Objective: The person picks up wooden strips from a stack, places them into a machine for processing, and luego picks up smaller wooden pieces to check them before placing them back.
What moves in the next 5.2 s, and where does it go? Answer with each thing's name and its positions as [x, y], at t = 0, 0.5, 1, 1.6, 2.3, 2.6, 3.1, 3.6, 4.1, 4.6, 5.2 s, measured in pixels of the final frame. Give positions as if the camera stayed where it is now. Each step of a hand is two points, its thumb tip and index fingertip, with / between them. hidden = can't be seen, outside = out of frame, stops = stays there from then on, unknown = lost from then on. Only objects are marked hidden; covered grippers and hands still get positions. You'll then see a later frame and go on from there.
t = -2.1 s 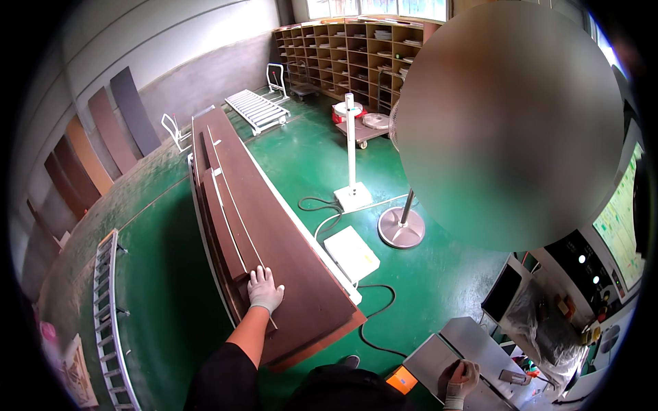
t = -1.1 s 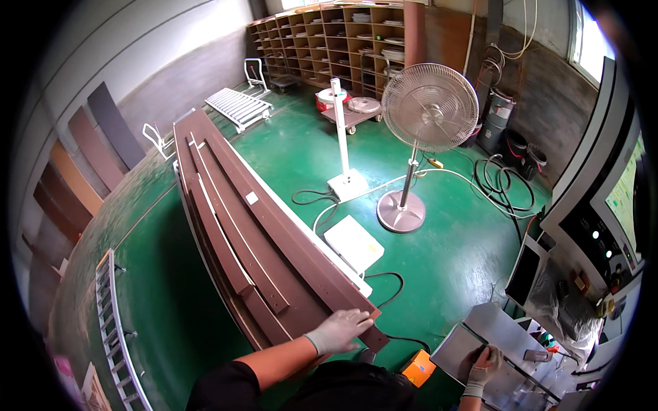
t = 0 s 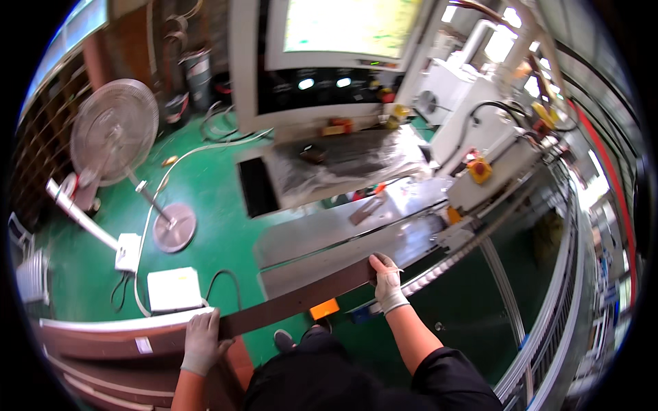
long brown wooden strip: [218, 327] [312, 286] [317, 267] [342, 251] [355, 248] [348, 246] [366, 234] [390, 226] [370, 238] [387, 233] [399, 228]
left hand: [232, 342]/[215, 311] [268, 313]/[267, 289] [325, 284]/[329, 264] [325, 273]/[331, 255] [389, 245]/[392, 231] [399, 241]/[406, 230] [306, 274]/[298, 257] [308, 274]/[299, 258] [312, 276]/[307, 258] [316, 274]/[311, 257] [311, 276]/[308, 265]
right hand: [371, 257]/[370, 253] [361, 259]/[378, 241] [372, 245]/[390, 229] [377, 241]/[392, 224] [436, 264]/[439, 266] [436, 260]/[437, 261] [427, 261]/[428, 263] [430, 251]/[430, 254] [434, 250]/[436, 254] [440, 247]/[437, 247] [384, 235]/[378, 246]

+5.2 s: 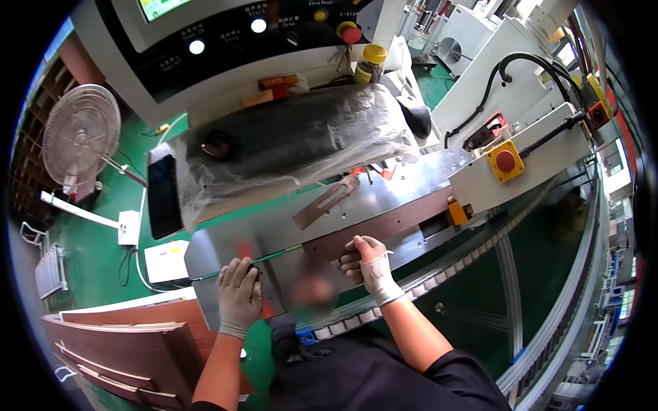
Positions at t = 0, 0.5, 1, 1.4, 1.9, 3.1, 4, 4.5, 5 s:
long brown wooden strip: [380, 226] [416, 214] hidden hidden hidden hidden hidden hidden hidden
long brown wooden strip: [101, 365] [101, 365] [101, 365] [101, 365] [100, 369] [125, 366] [129, 387] [132, 387] [123, 379]
left hand: [257, 286]/[254, 272] [257, 288]/[253, 272] [271, 290]/[268, 272] [149, 352]/[140, 345] [147, 352]/[136, 352] [129, 364]/[131, 355] [79, 358]/[86, 371] [81, 356]/[85, 370] [80, 360]/[72, 341]
right hand: [356, 236]/[349, 249] [413, 216]/[406, 227] [339, 244]/[342, 245] [289, 255]/[296, 258] [295, 250]/[303, 251] [228, 373]/[215, 344] [459, 297]/[454, 284] [463, 292]/[458, 282] [448, 291]/[442, 288]

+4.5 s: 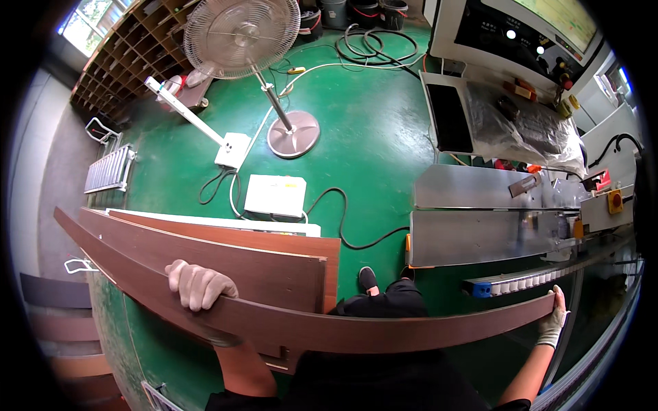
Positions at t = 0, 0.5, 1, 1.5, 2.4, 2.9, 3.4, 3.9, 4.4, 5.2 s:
long brown wooden strip: [278, 329] [228, 311] [374, 298] [399, 238] [421, 220] [440, 219] [444, 218] [450, 219] [439, 216] [489, 211]
left hand: [173, 267]/[176, 291] [167, 273]/[171, 241] [160, 271]/[173, 257] [221, 233]/[234, 227] [270, 211]/[284, 206] [290, 217]/[305, 211] [265, 213]/[282, 202] [267, 213]/[284, 203] [270, 210]/[289, 203] [369, 200]/[379, 212]
right hand: [561, 293]/[558, 286] [547, 293]/[542, 290] [550, 267]/[539, 266] [516, 226]/[519, 225] [478, 220]/[482, 232] [485, 223]/[484, 226] [470, 235]/[485, 231] [506, 232]/[512, 223] [502, 213]/[495, 224] [533, 208]/[526, 217]

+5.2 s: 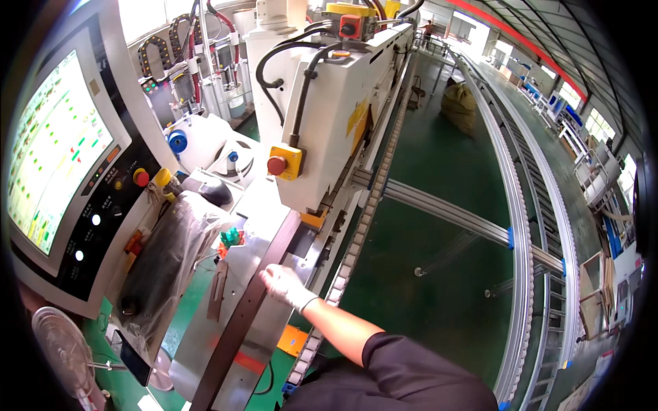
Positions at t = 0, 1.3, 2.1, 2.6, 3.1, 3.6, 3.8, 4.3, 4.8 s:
long brown wooden strip: [236, 329] [241, 331] [254, 316] [261, 297] [281, 259] hidden hidden hidden hidden
left hand: [200, 397]/[215, 392] [201, 406]/[213, 397] [211, 407]/[217, 399] [232, 408]/[235, 406] outside outside [226, 407]/[233, 408] outside unknown
right hand: [261, 273]/[270, 280] [255, 297]/[261, 303] [265, 288]/[271, 292] [260, 291]/[264, 295] [270, 276]/[276, 287] [265, 271]/[273, 271] [252, 297]/[262, 297] [223, 360]/[227, 354] [224, 355]/[229, 348]

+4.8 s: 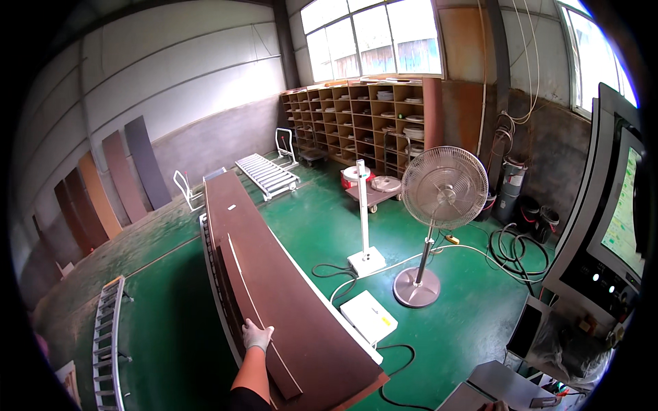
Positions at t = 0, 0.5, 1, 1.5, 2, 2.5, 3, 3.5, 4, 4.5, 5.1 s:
medium-length brown wooden strip: [250, 313] [263, 312] [417, 341] [433, 405] outside outside outside outside hidden hidden hidden
left hand: [272, 328]/[247, 319] [271, 329]/[270, 318] [308, 372]/[337, 378] [300, 401]/[327, 396] [335, 390]/[358, 375] [407, 377]/[420, 375] [433, 388]/[449, 380] [447, 397]/[463, 388] outside/[500, 410] outside outside
right hand: [488, 404]/[490, 407] outside [491, 408]/[493, 408] [491, 408]/[491, 405] outside outside outside outside outside unknown

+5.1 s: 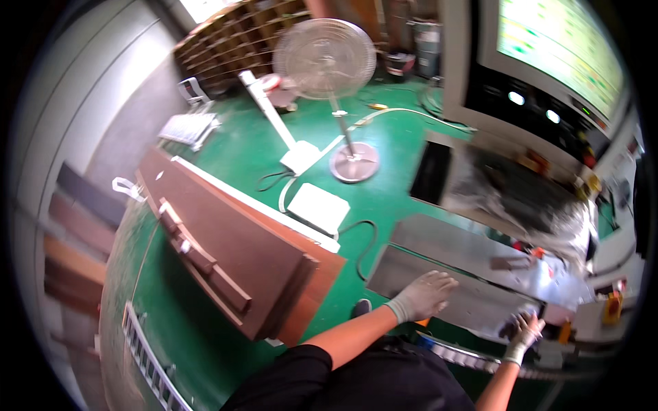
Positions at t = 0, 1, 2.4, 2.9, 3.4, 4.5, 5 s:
short brown wooden piece with label: [230, 289] [258, 288] [394, 282] [495, 294] [523, 303] [536, 308] [551, 312]
left hand: [439, 303]/[449, 280] [266, 284]/[249, 278] [411, 306]/[431, 285] [441, 292]/[458, 275] [482, 305]/[490, 281] [494, 307]/[479, 306] [524, 315]/[517, 313]
right hand: [535, 312]/[535, 312] [482, 286]/[487, 274] [469, 296]/[474, 285] [531, 357]/[538, 351] [533, 357]/[536, 352] [515, 312]/[524, 320] [533, 319]/[538, 320]

